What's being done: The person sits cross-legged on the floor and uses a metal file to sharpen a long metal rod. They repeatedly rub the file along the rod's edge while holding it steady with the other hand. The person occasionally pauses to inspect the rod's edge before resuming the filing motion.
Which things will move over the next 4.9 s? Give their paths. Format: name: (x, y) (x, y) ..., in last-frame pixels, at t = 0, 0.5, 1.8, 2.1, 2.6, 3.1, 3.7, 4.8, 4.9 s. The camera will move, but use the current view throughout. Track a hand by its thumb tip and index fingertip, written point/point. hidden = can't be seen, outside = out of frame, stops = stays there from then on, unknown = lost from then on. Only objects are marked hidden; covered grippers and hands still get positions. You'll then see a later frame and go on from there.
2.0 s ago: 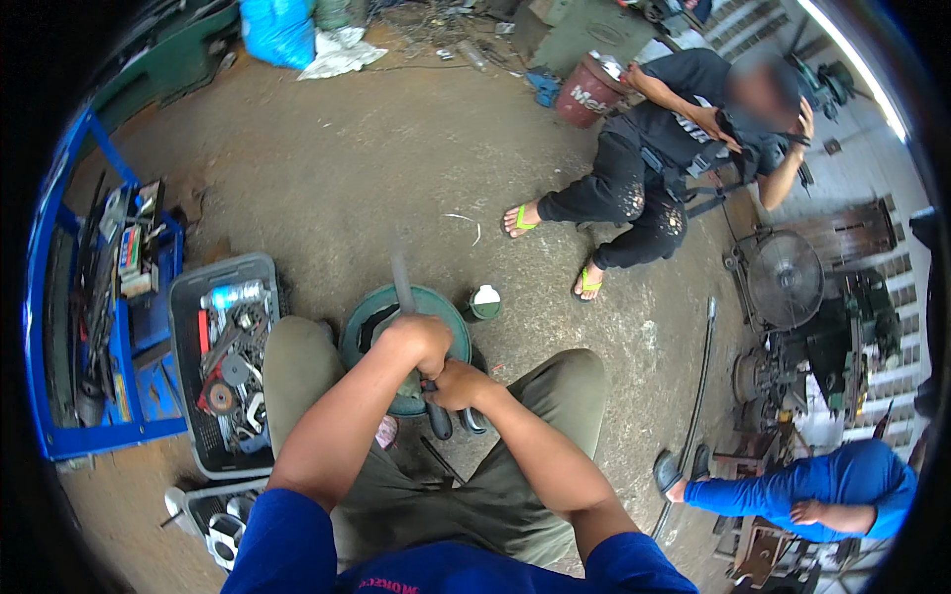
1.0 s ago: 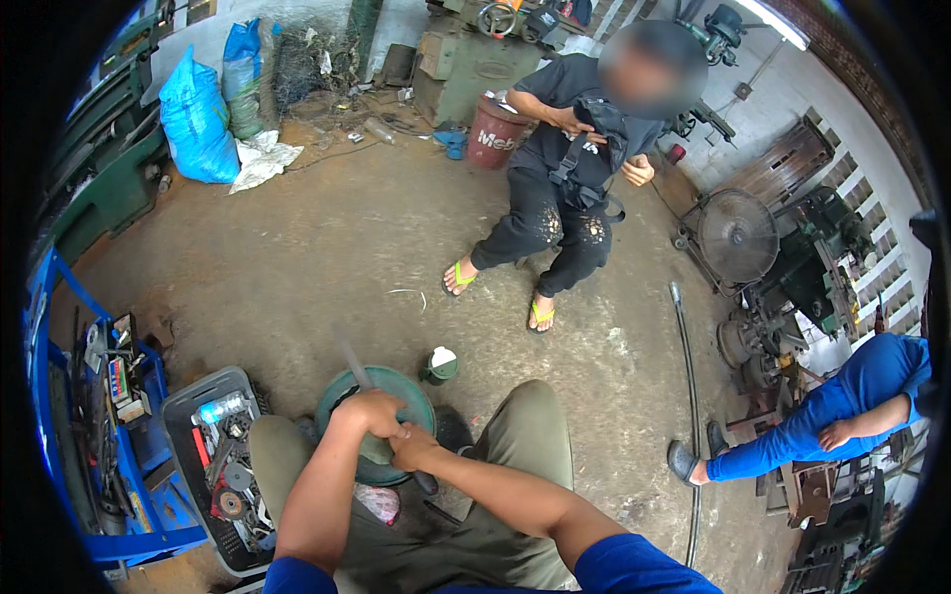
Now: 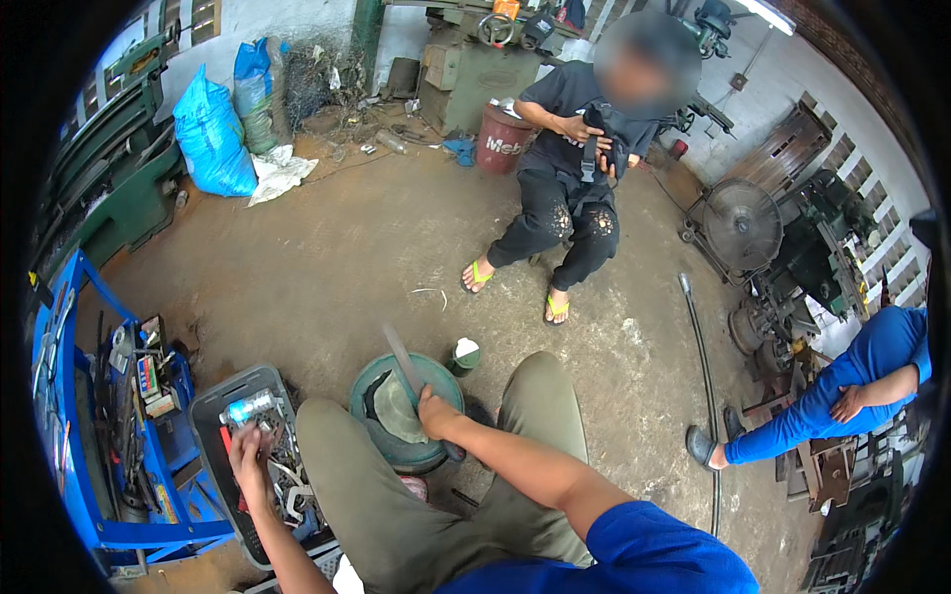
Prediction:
long knife with black handle: (416, 383) (421, 384) (436, 363) (434, 366) (434, 366) (420, 382) (431, 383) stops
thin flat silver metal strip: hidden hidden hidden hidden hidden hidden (195, 526) (361, 388) (361, 388)
left hand: (255, 438)/(255, 428) (285, 532)/(274, 539) (291, 521)/(279, 533) (291, 523)/(277, 537) (283, 535)/(286, 540) (269, 546)/(266, 548) (228, 593)/outside (329, 444)/(323, 451) (333, 447)/(326, 453)
right hand: (431, 424)/(431, 384) (436, 423)/(439, 383) (469, 413)/(462, 381) (468, 418)/(461, 383) (464, 420)/(461, 386) (431, 413)/(442, 395) (440, 401)/(447, 396) (450, 401)/(446, 375) (449, 401)/(446, 375)

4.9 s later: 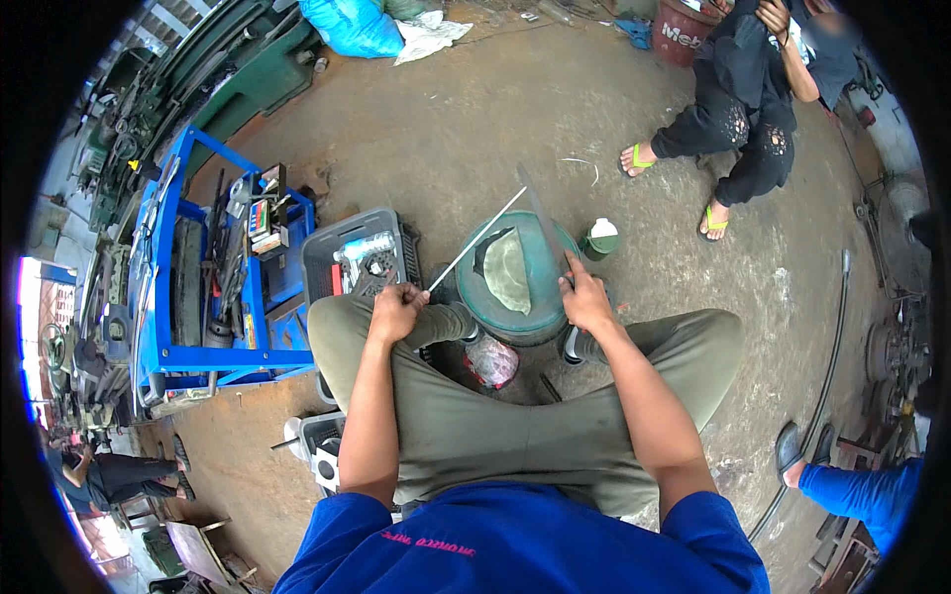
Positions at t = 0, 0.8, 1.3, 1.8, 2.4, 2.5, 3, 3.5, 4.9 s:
long knife with black handle: (553, 248) (551, 249) (550, 260) (539, 250) (526, 267) (527, 267) (537, 275) stops
thin flat silver metal strip: (473, 244) (478, 250) (477, 248) (417, 244) (428, 167) (425, 143) (511, 137) (568, 175) (527, 240)
left hand: (425, 297)/(418, 302) (435, 302)/(427, 304) (426, 301)/(416, 303) (376, 259)/(370, 271) (397, 136)/(380, 139) (387, 106)/(370, 109) (474, 92)/(465, 91) (479, 118)/(490, 124) (468, 197)/(454, 197)
right hand: (563, 280)/(569, 252) (561, 291)/(565, 262) (559, 295)/(563, 265) (542, 295)/(555, 263) (538, 323)/(531, 286) (536, 326)/(536, 297) (537, 312)/(546, 280) (577, 291)/(606, 269) (607, 303)/(599, 292)

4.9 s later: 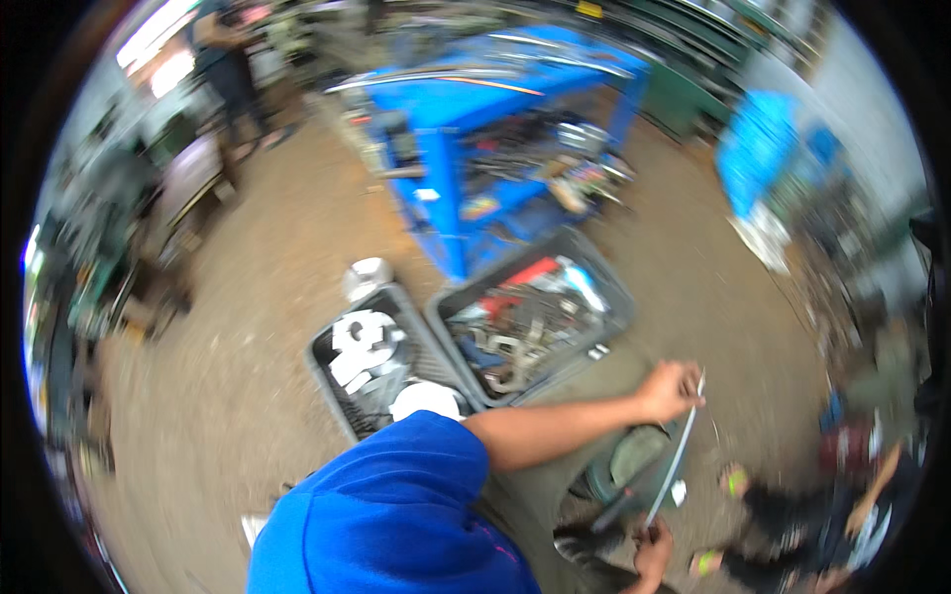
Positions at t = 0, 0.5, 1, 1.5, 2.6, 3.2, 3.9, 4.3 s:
thin flat silver metal strip: (678, 453) (678, 402) (685, 388) (655, 481) (676, 486) (662, 489) (668, 500) (668, 479)
left hand: (705, 402)/(700, 388) (684, 383)/(687, 369) (684, 411)/(693, 398) (633, 488)/(639, 490) (677, 439)/(699, 426) (640, 456)/(658, 441) (662, 427)/(669, 407) (666, 412)/(676, 391)
right hand: (643, 528)/(647, 517) (646, 474)/(651, 457) (655, 469)/(658, 459) (668, 489)/(674, 481) (676, 522)/(675, 518) (663, 514)/(666, 517) (670, 517)/(666, 521) (668, 494)/(667, 498)

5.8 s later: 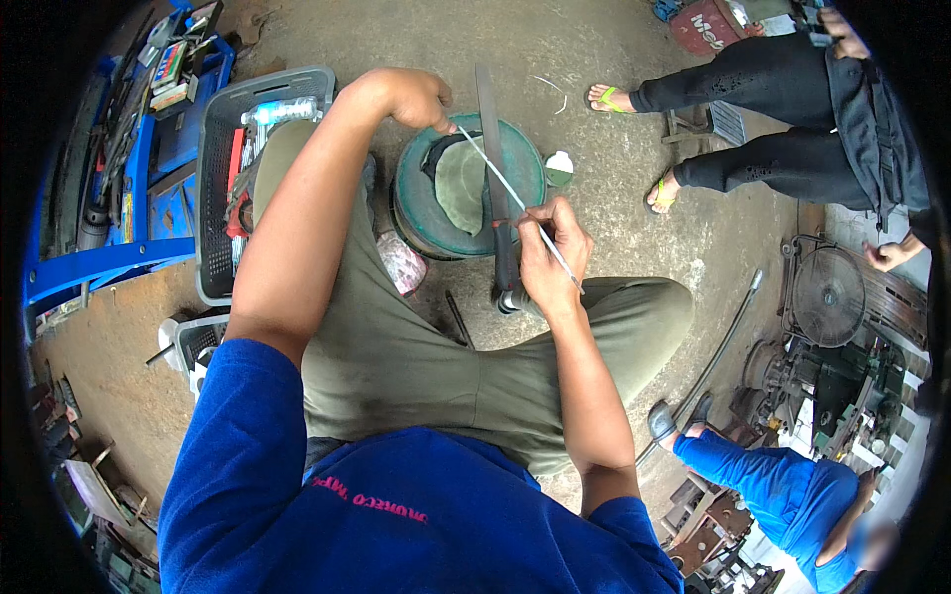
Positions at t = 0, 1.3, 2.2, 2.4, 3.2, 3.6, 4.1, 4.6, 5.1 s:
thin flat silver metal strip: (517, 200) (522, 200) (520, 203) (518, 205) (509, 204) (536, 192) (514, 171) (482, 158) (479, 214)
left hand: (449, 135)/(442, 102) (450, 133)/(444, 102) (451, 133)/(443, 101) (447, 135)/(442, 101) (457, 182)/(475, 137) (496, 172)/(506, 139) (470, 140)/(467, 130) (446, 113)/(453, 105) (452, 191)/(465, 180)
right hand: (529, 219)/(534, 225) (534, 218)/(540, 224) (532, 220)/(538, 226) (523, 224)/(532, 226) (523, 219)/(533, 218) (537, 209)/(543, 209) (534, 196)/(539, 196) (507, 224)/(514, 214) (490, 259)/(507, 250)

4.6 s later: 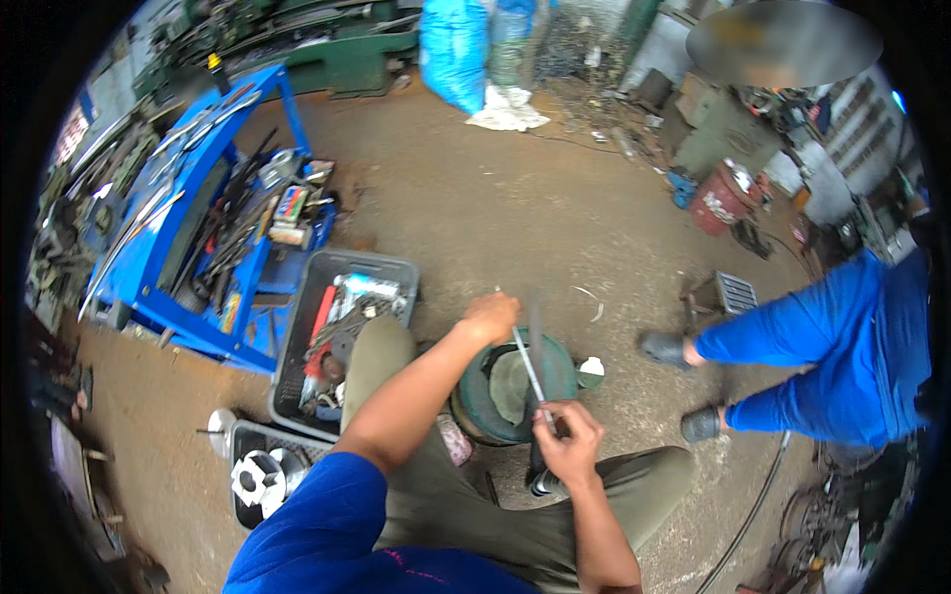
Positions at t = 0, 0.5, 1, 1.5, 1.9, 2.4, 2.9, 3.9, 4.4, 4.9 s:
thin flat silver metal strip: (528, 365) (521, 407) (524, 390) (527, 392) (543, 403) (559, 384) (539, 383) (523, 371) (528, 374) (531, 378)
left hand: (503, 325)/(509, 318) (503, 388)/(513, 380) (501, 384)/(517, 381) (493, 386)/(507, 381) (521, 379)/(530, 381) (535, 353)/(536, 341) (518, 371)/(531, 334) (509, 372)/(520, 323) (510, 371)/(519, 319) unknown
right hand: (541, 415)/(546, 408) (525, 437)/(538, 431) (556, 414)/(573, 406) (566, 421)/(581, 415) (558, 431)/(570, 425) (578, 423)/(580, 416) (552, 449)/(555, 432) (523, 447)/(521, 436) (531, 460)/(530, 458) (523, 442)/(523, 428)

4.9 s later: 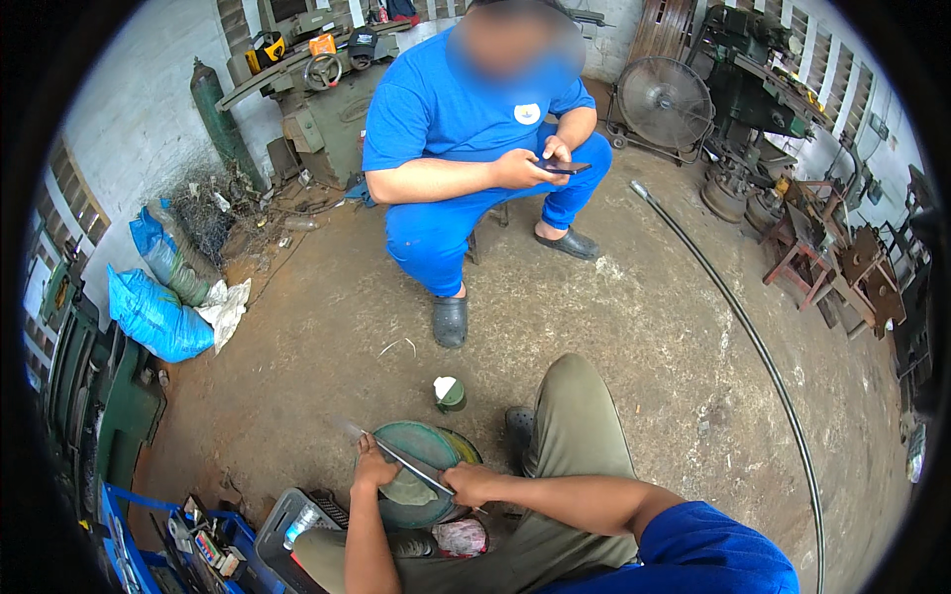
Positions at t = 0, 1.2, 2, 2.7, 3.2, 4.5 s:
thin flat silver metal strip: (406, 463) (400, 433) (392, 442) (404, 454) (403, 456) (400, 433)
right hand: (460, 496)/(450, 488) (438, 478)/(443, 469) (442, 477)/(441, 472) (450, 484)/(450, 476) (455, 486)/(455, 479) (458, 475)/(460, 472)

